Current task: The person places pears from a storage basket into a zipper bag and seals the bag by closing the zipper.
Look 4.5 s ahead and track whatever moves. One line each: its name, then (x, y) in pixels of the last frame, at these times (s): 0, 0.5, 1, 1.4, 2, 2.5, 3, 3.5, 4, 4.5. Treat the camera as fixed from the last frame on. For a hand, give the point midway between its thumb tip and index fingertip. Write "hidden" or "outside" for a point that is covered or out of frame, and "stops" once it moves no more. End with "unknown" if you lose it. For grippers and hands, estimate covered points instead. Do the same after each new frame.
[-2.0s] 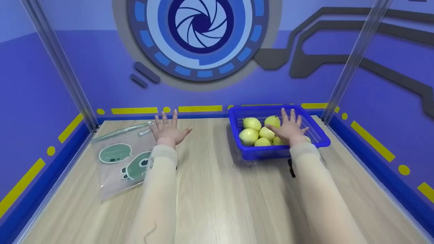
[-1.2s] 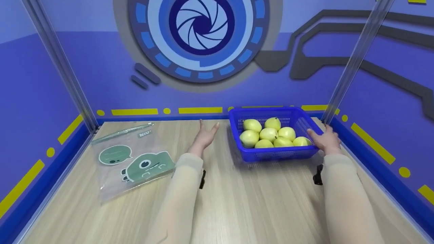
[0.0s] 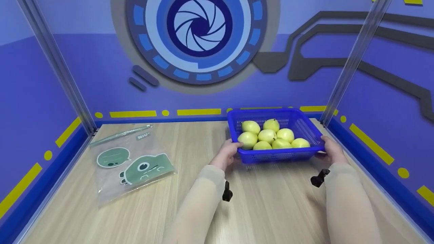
blue plastic basket: (275, 136) (268, 138) (254, 143) (240, 149) (223, 156) stops
clear zipper bag with green dinosaur print: (129, 164) (129, 164) (129, 164) (129, 164) (129, 164) (129, 164) (129, 164) (123, 170) (119, 171) (117, 176)
left hand: (243, 145) (234, 146) (216, 149) (202, 155) (183, 166) (183, 167) (166, 156) (152, 168) (140, 184) (141, 177)
right hand: (324, 141) (312, 144) (301, 151) (288, 156) (272, 161) stops

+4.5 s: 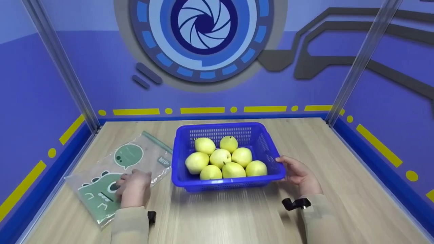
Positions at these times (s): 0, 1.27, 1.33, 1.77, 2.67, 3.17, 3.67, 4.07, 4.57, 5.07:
clear zipper bag with green dinosaur print: (120, 175) (119, 176) (119, 176) (118, 178) (115, 176) (125, 170) (139, 167) (145, 166) (155, 171) (151, 170)
left hand: (144, 176) (138, 180) (144, 176) (164, 171) (151, 160) (150, 154) (160, 150) (170, 146) (162, 142) (153, 134)
right hand: (275, 162) (274, 162) (274, 162) (274, 162) (274, 162) (275, 146) (200, 151) (180, 148) (186, 146) (191, 145)

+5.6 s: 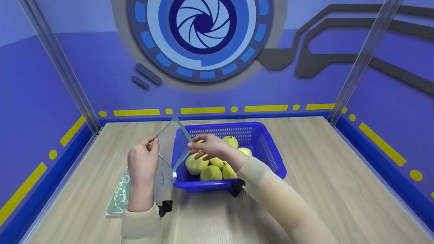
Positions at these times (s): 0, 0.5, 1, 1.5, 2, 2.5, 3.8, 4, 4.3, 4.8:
yellow pear: (233, 172) (233, 172) (233, 172) (230, 171) (231, 171) (232, 165) (181, 135) (173, 138) (170, 145) (167, 150)
right hand: (192, 148) (220, 152) (227, 170) (228, 174) (230, 173) (228, 166) (180, 133) (172, 136) (168, 146) (166, 149)

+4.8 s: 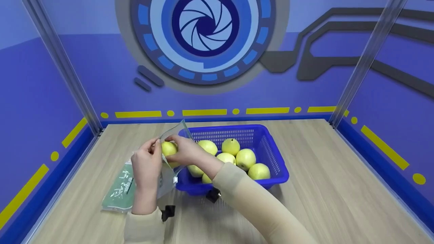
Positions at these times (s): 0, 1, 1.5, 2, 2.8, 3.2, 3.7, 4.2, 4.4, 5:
yellow pear: (207, 179) (207, 179) (207, 179) (207, 179) (211, 176) (212, 176) (210, 174) (211, 169) (210, 165) (207, 152)
right hand: (168, 151) (179, 143) (195, 144) (204, 164) (208, 180) (211, 179) (208, 177) (208, 170) (208, 166) (207, 152)

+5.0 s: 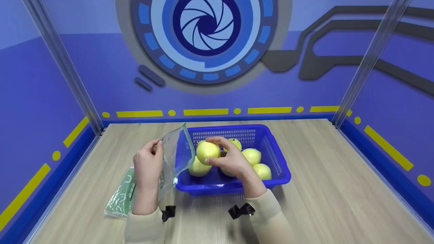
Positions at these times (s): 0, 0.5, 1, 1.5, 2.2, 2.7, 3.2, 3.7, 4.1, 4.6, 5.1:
yellow pear: (208, 152) (194, 144) (176, 152) (170, 160) hidden hidden hidden hidden hidden hidden hidden
right hand: (208, 153) (194, 146) (173, 156) (167, 163) (170, 162) (177, 162) (194, 158) (207, 158) (216, 158) (229, 162) (242, 165)

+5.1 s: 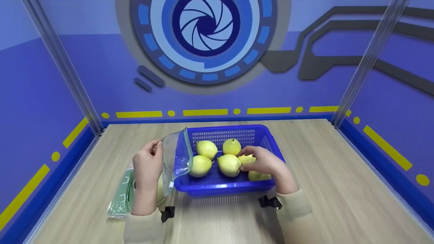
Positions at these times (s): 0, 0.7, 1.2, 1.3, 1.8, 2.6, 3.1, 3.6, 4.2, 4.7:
yellow pear: (258, 175) (256, 172) (253, 173) (253, 173) (253, 172) (252, 166) (247, 160) (238, 157) (218, 154) (201, 150)
right hand: (242, 165) (253, 174) (251, 176) (251, 176) (249, 176) (246, 167) (241, 159) (232, 156) (213, 154) (196, 150)

